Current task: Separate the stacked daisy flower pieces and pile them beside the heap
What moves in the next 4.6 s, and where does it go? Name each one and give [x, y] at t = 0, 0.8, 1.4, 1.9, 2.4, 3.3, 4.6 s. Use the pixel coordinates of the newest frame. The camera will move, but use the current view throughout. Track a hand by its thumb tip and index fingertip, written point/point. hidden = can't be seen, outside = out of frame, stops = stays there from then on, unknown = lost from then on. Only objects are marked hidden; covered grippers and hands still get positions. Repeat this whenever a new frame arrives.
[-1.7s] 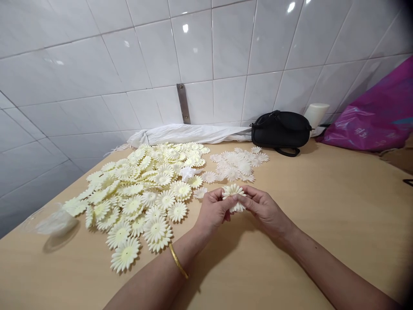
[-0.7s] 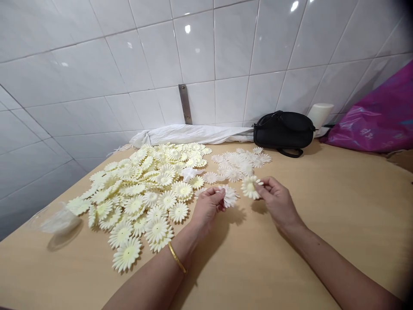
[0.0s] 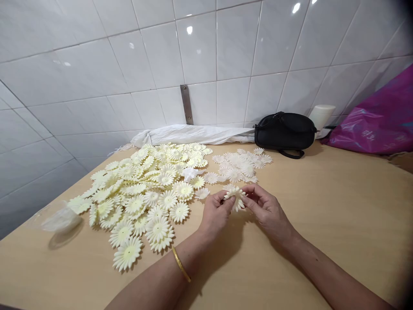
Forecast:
stack of pale yellow daisy pieces: [236, 197] [238, 206] [233, 198] [235, 199] [236, 203] [250, 193] [255, 186]
left hand: [240, 196]/[234, 208] [241, 196]/[243, 208] [237, 196]/[232, 204] [237, 196]/[228, 203] [243, 201]/[235, 206] [234, 193]/[230, 200] [235, 194]/[233, 203]
right hand: [242, 196]/[241, 195] [242, 197]/[244, 207] [244, 197]/[246, 195] [254, 186]/[258, 196] [255, 186]/[249, 189] [251, 187]/[253, 187] [257, 182]/[259, 189]

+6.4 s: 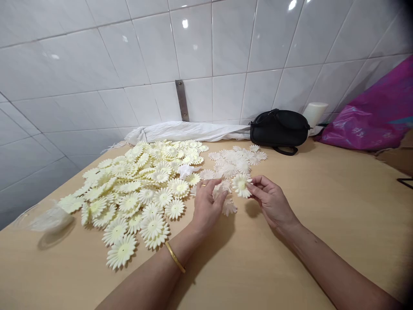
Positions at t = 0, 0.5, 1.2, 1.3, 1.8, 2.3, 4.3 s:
stack of pale yellow daisy pieces: [242, 185] [234, 196] [227, 196] [228, 196] [243, 183] [250, 179] [233, 192]
right hand: [247, 183]/[250, 185] [237, 192]/[240, 194] [237, 192]/[233, 188] [236, 194]/[230, 190] [246, 185]/[246, 187] [251, 179]/[254, 184] [240, 190]/[240, 196]

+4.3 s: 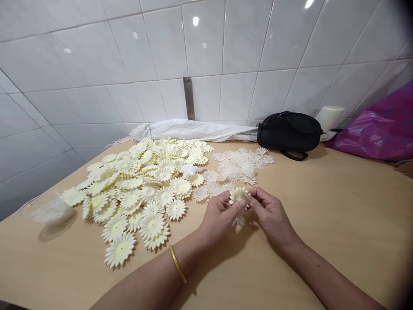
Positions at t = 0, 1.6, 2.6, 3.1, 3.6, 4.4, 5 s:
stack of pale yellow daisy pieces: [238, 196] [250, 186] [233, 197] [235, 197] [253, 189] [238, 200] [237, 198]
left hand: [246, 201]/[243, 207] [241, 202]/[235, 197] [241, 196]/[237, 203] [247, 203]/[233, 210] [224, 185]/[218, 195] [242, 201]/[237, 209] [241, 194]/[226, 208]
right hand: [246, 194]/[245, 201] [256, 186]/[255, 192] [240, 199]/[239, 204] [244, 196]/[243, 204] [256, 185]/[258, 193] [243, 198]/[243, 205] [245, 194]/[248, 202]

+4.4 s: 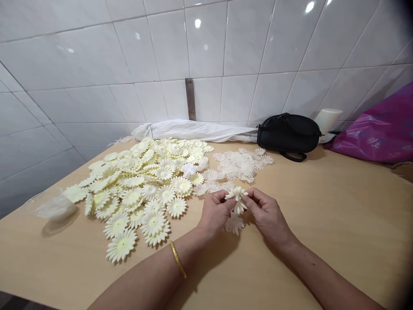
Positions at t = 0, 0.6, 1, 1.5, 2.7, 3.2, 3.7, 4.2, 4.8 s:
stack of pale yellow daisy pieces: [237, 199] [237, 197] [255, 184] [245, 212] [249, 192] [251, 193] [273, 208] [257, 214] [271, 196]
thin white daisy piece: hidden hidden [229, 195] [230, 193] [232, 198] [223, 190] [230, 193] [236, 200] [249, 203]
left hand: [241, 200]/[236, 207] [240, 193]/[225, 206] [234, 194]/[229, 203] [235, 193]/[224, 202] [231, 192]/[224, 187] [228, 186]/[222, 195] [232, 190]/[227, 197] [241, 197]/[234, 204] [235, 197]/[228, 191]
right hand: [242, 196]/[242, 204] [244, 193]/[247, 201] [257, 184]/[259, 191] [244, 202]/[235, 185] [255, 198]/[238, 189] [254, 189]/[253, 186] [262, 181]/[262, 200] [242, 196]/[246, 205] [264, 177]/[263, 183]

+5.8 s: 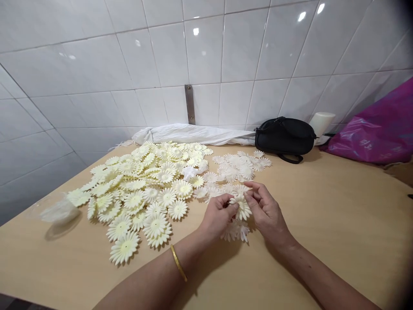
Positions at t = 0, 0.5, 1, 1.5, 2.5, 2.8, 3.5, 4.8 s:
stack of pale yellow daisy pieces: [241, 204] [234, 200] [242, 196] [261, 187] [217, 187] [229, 196] [236, 205] [244, 191]
left hand: [245, 205]/[240, 210] [241, 195]/[230, 206] [238, 195]/[235, 205] [234, 194]/[229, 200] [225, 186]/[221, 188] [235, 194]/[232, 203] [235, 192]/[225, 207] [234, 197]/[229, 194]
right hand: [247, 195]/[245, 186] [240, 200]/[234, 197] [248, 192]/[251, 196] [259, 184]/[262, 188] [233, 206]/[230, 190] [248, 193]/[240, 191] [242, 200]/[244, 205] [250, 191]/[251, 196]

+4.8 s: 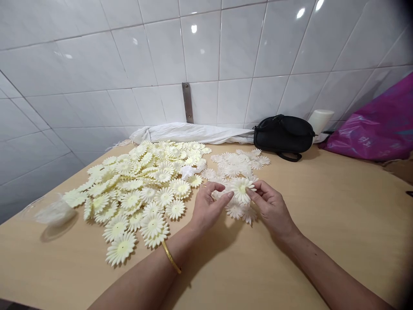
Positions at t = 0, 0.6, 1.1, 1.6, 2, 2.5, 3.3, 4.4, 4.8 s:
stack of pale yellow daisy pieces: [242, 189] [234, 199] [251, 184] [240, 189] [234, 199] [236, 193] [233, 198] [258, 179] [253, 183]
left hand: [232, 196]/[227, 193] [238, 196]/[228, 206] [227, 187]/[222, 203] unknown
right hand: [248, 190]/[249, 194] [239, 199]/[242, 207] [252, 185]/[253, 192] [248, 190]/[248, 195] [240, 199]/[240, 206] [245, 193]/[245, 200] [241, 199]/[241, 205] [260, 181]/[261, 188] [253, 185]/[253, 190]

